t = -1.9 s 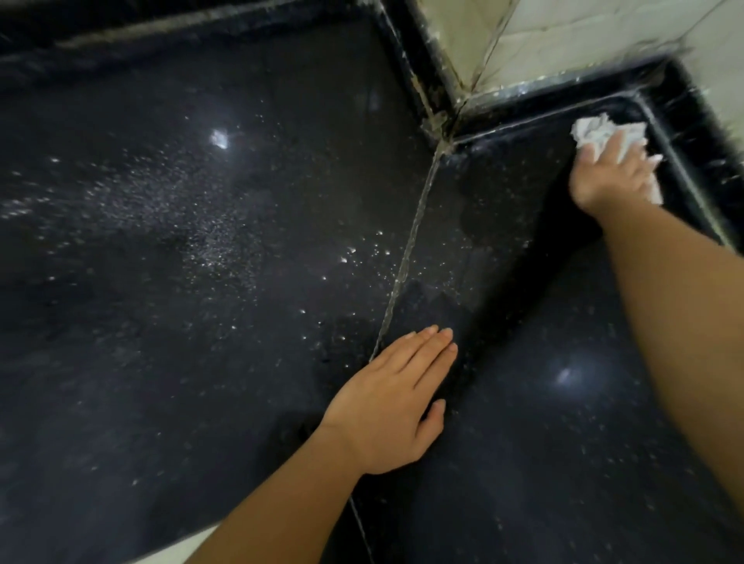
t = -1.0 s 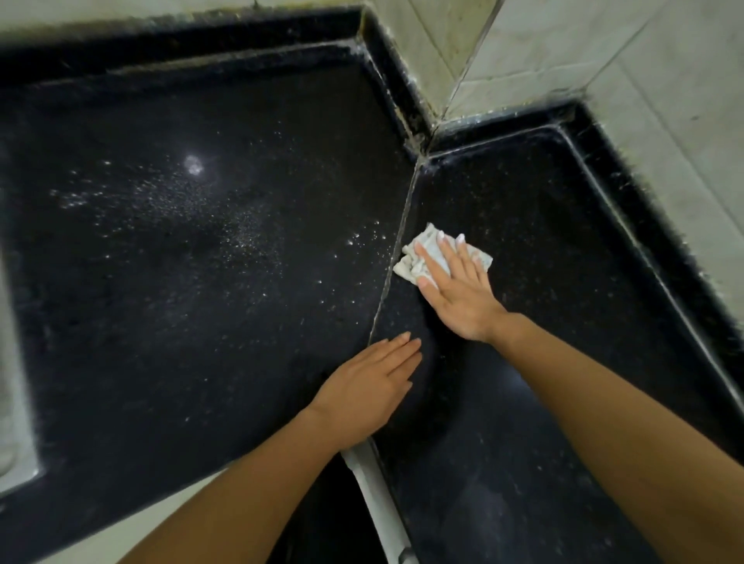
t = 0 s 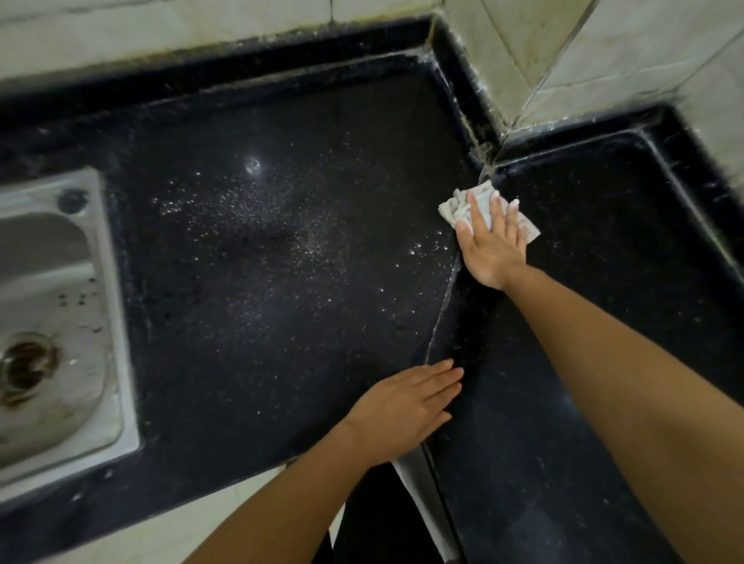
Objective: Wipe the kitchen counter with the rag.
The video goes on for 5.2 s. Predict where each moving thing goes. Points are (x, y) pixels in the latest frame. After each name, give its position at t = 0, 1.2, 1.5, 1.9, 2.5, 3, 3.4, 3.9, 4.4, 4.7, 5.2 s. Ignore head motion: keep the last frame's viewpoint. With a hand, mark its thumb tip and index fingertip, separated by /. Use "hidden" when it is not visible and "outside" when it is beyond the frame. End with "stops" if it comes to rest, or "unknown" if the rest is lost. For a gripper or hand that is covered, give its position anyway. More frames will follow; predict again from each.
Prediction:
white rag: (486, 214) (439, 148) (435, 146) (410, 198) (410, 76) (385, 108) (371, 220) (386, 75) (342, 112) (343, 162) (379, 287)
left hand: (446, 416)/(452, 391) (311, 173)/(253, 131) (311, 173)/(253, 130) (312, 171)/(255, 130) (310, 165)/(253, 125) (313, 169)/(254, 127) (312, 168)/(253, 127) (309, 167)/(250, 125) (308, 171)/(250, 127) (285, 200)/(248, 169) (216, 324)/(175, 286)
right hand: (460, 224)/(471, 195) (420, 161)/(425, 133) (412, 160)/(420, 132) (396, 219)/(387, 185) (389, 87)/(398, 65) (364, 123)/(364, 95) (367, 245)/(341, 217) (368, 89)/(371, 66) (324, 130)/(321, 102) (327, 182)/(320, 152) (360, 308)/(353, 271)

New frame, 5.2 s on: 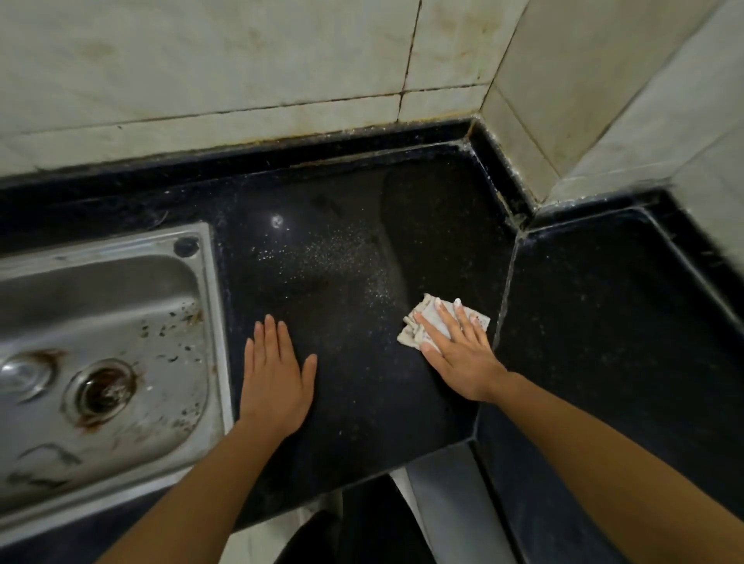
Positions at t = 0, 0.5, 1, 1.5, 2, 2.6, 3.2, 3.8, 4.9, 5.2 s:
white rag: (441, 324) (437, 400) (473, 336) (355, 437) (304, 460) (386, 381) (314, 395) (428, 291) (248, 285) (269, 351)
left hand: (310, 349)/(276, 316) (293, 378)/(262, 341) (290, 380)/(263, 342) (291, 382)/(267, 343) (240, 387)/(217, 347) (233, 382)/(219, 345) (219, 370)/(219, 345) (229, 373)/(219, 349) (219, 370)/(216, 347) (218, 371)/(216, 349)
right hand: (424, 342)/(417, 310) (424, 429)/(411, 389) (450, 347)/(458, 315) (333, 470)/(331, 416) (286, 493)/(274, 448) (359, 391)/(377, 353) (304, 422)/(296, 388) (404, 302)/(417, 275) (232, 306)/(227, 274) (247, 382)/(242, 346)

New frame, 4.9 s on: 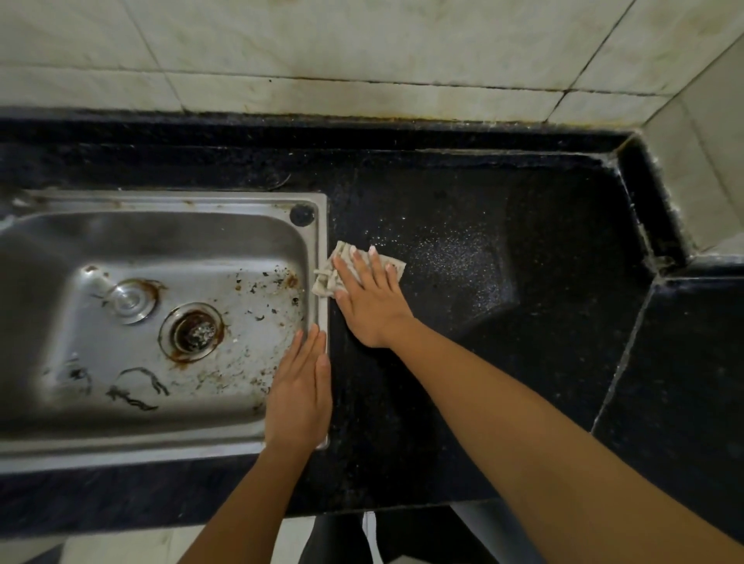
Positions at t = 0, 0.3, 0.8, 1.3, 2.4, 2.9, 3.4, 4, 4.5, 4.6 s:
white rag: (358, 271) (373, 347) (465, 303) (434, 349) (498, 299) (500, 228) (503, 187) (543, 235) (564, 187) (544, 184)
left hand: (325, 356)/(318, 328) (326, 357)/(318, 329) (340, 364)/(322, 324) (345, 304)/(320, 274) (341, 283)/(318, 256) stops
right hand: (340, 290)/(339, 255) (349, 375)/(345, 334) (449, 320)/(453, 285) (426, 367)/(414, 336) (478, 318)/(479, 285) (487, 242)/(488, 214) (483, 195)/(491, 175) (524, 249)/(533, 225) (540, 186)/(557, 174) (524, 184)/(540, 170)

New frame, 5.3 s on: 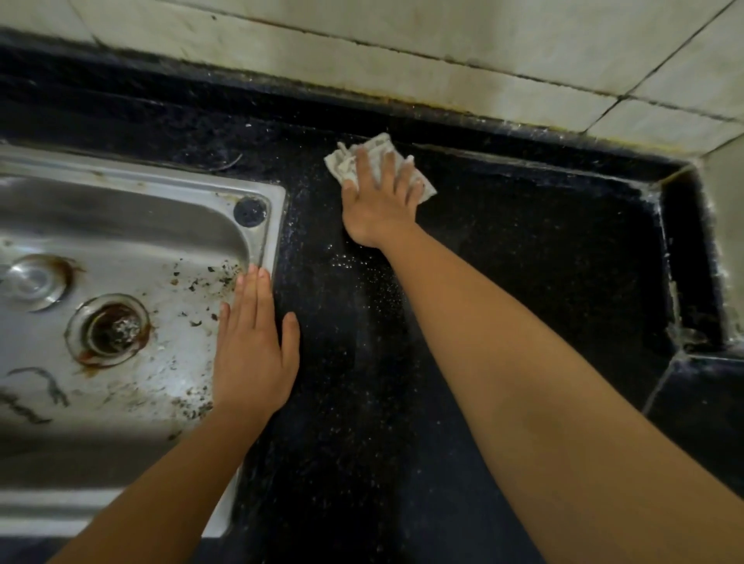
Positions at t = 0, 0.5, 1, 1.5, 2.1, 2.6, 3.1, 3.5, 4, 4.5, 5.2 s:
white rag: (378, 170) (503, 187) (394, 170) (311, 156) (465, 205) (423, 352) (392, 275) (393, 191) (356, 384) (339, 184) (318, 373)
left hand: (289, 314)/(263, 271) (283, 314)/(261, 271) (284, 311)/(259, 266) (285, 312)/(262, 269) (283, 312)/(260, 268) (282, 312)/(259, 271) (284, 312)/(260, 270) (281, 311)/(260, 268) (280, 310)/(259, 268) (275, 310)/(258, 268) (264, 313)/(245, 270)
right hand: (349, 182)/(364, 148) (481, 192)/(497, 171) (363, 171)/(392, 146) (298, 173)/(293, 142) (443, 216)/(451, 189) (402, 380)/(394, 335) (377, 296)/(368, 254) (369, 209)/(375, 177) (350, 422)/(320, 386) (322, 203)/(316, 169) (323, 406)/(289, 376)

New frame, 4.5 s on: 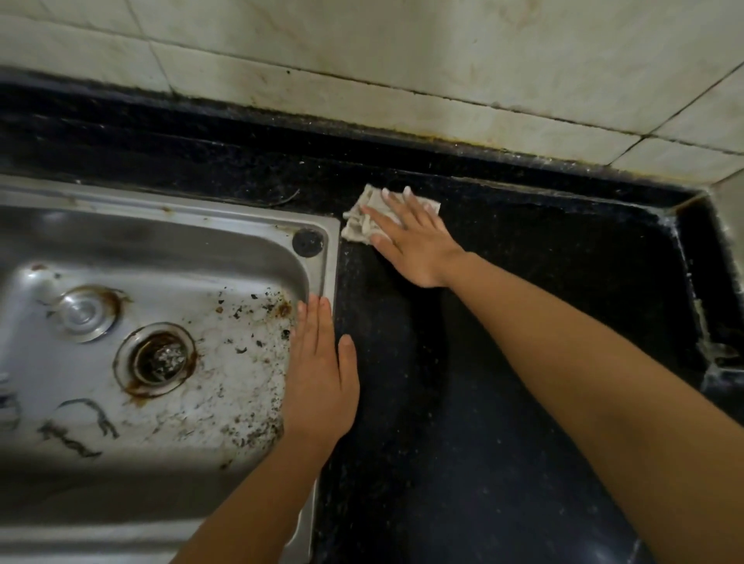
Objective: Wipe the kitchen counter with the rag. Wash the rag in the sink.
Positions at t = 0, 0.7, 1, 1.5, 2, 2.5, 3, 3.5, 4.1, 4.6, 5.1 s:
white rag: (389, 215) (381, 396) (433, 206) (457, 292) (442, 491) (380, 544) (371, 303) (354, 562) outside (189, 390) outside
left hand: (345, 336)/(321, 296) (341, 340)/(311, 298) (346, 337)/(315, 298) (349, 335)/(315, 299) (336, 394)/(320, 344) (306, 482)/(314, 417) (305, 483)/(313, 416) (295, 495)/(308, 435) (277, 558)/(288, 485) (92, 414)/(97, 351) outside
right hand: (375, 234)/(366, 202) (388, 429)/(353, 400) (416, 225)/(415, 196) (439, 317)/(432, 277) (415, 526)/(408, 466) outside/(352, 505) (342, 320)/(350, 281) outside/(329, 530) outside/(321, 558) (207, 408)/(201, 350) outside

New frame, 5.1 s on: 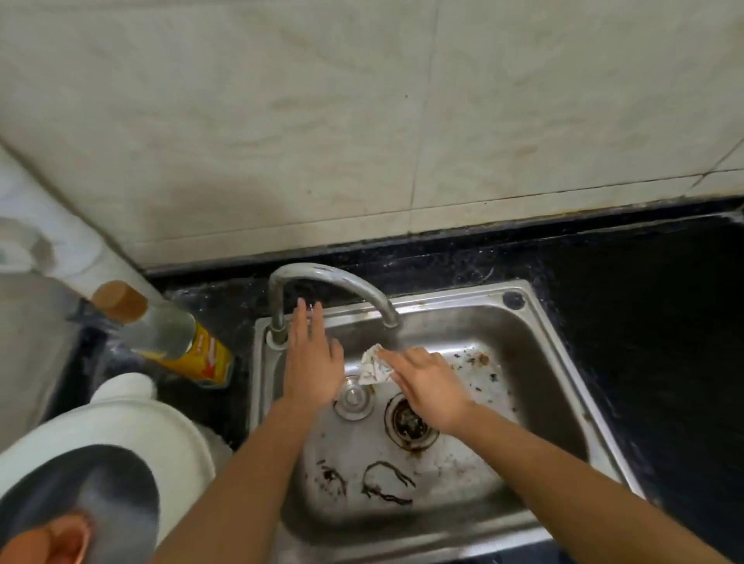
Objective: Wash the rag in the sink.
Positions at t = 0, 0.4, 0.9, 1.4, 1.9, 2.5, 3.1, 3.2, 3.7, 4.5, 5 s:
white rag: (378, 365) (364, 355) (360, 350) (387, 361) (390, 362) (375, 366) (396, 350) (404, 350) (399, 343) (424, 340) (380, 358)
left hand: (333, 336)/(312, 300) (319, 325)/(315, 298) (321, 343)/(314, 311) (351, 358)/(353, 336) (368, 348)/(370, 356) (365, 348)/(353, 347) (381, 347)/(377, 333) (390, 349)/(386, 335) (373, 341)/(372, 339) (407, 339)/(406, 337) (359, 349)/(343, 330)
right hand: (393, 370)/(379, 351) (383, 364)/(371, 344) (376, 355)/(364, 335) (386, 358)/(386, 349) (399, 328)/(375, 343) (382, 333)/(377, 351) (403, 353)/(405, 316) (411, 352)/(414, 314) (403, 345)/(403, 314) (422, 344)/(426, 318) (390, 342)/(402, 305)

